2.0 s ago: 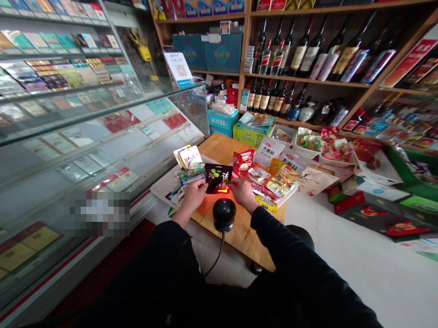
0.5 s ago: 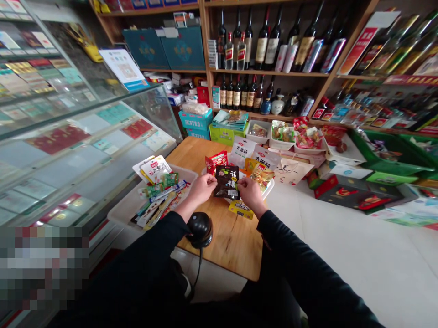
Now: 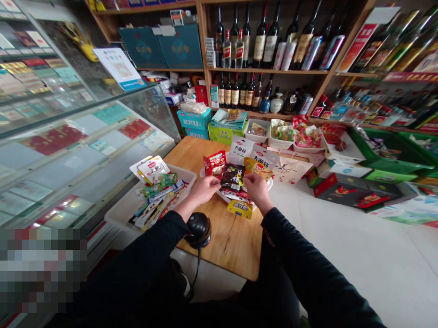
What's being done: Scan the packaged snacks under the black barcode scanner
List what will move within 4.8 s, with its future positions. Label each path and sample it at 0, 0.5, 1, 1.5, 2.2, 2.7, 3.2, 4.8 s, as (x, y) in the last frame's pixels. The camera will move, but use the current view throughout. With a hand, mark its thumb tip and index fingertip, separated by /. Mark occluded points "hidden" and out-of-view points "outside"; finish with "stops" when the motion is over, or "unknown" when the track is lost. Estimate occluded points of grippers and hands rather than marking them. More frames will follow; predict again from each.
long red snack packet: (172, 203) (172, 203) (172, 203) (172, 203) (170, 206) (166, 210) (167, 214) (156, 205)
left hand: (221, 186)/(222, 184) (204, 193)/(205, 192) (165, 194)/(167, 194) unknown
right hand: (246, 180)/(244, 179) (229, 184)/(226, 185) (197, 186)/(196, 187) (176, 189)/(174, 191) (180, 191)/(180, 193) (171, 197)/(170, 198) (174, 203)/(173, 203) (182, 198)/(185, 196)

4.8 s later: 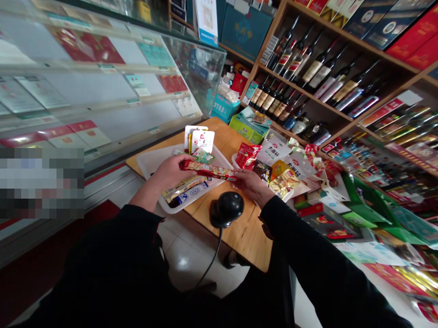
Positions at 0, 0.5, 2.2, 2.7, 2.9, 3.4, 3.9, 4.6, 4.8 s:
long red snack packet: (211, 170) (210, 172) (270, 175) (267, 169) (267, 173) stops
long pale yellow snack packet: (182, 188) (182, 188) (182, 188) (182, 188) (182, 188) (193, 179) (206, 175) (211, 169) (213, 168)
left hand: (197, 173)/(195, 161) (197, 172)/(197, 160) (204, 169)/(202, 164) (192, 171)/(191, 169) (193, 187)/(192, 181) (196, 176)/(191, 182) (205, 174)/(205, 177) (195, 163)/(195, 170) (198, 166)/(196, 169)
right hand: (233, 173)/(234, 173) (231, 179)/(232, 177) (277, 179)/(283, 178) (254, 168)/(254, 168) (233, 169)/(234, 171) (221, 172)/(222, 173) (218, 171)/(220, 173) (229, 170)/(232, 172) (234, 170)/(236, 171)

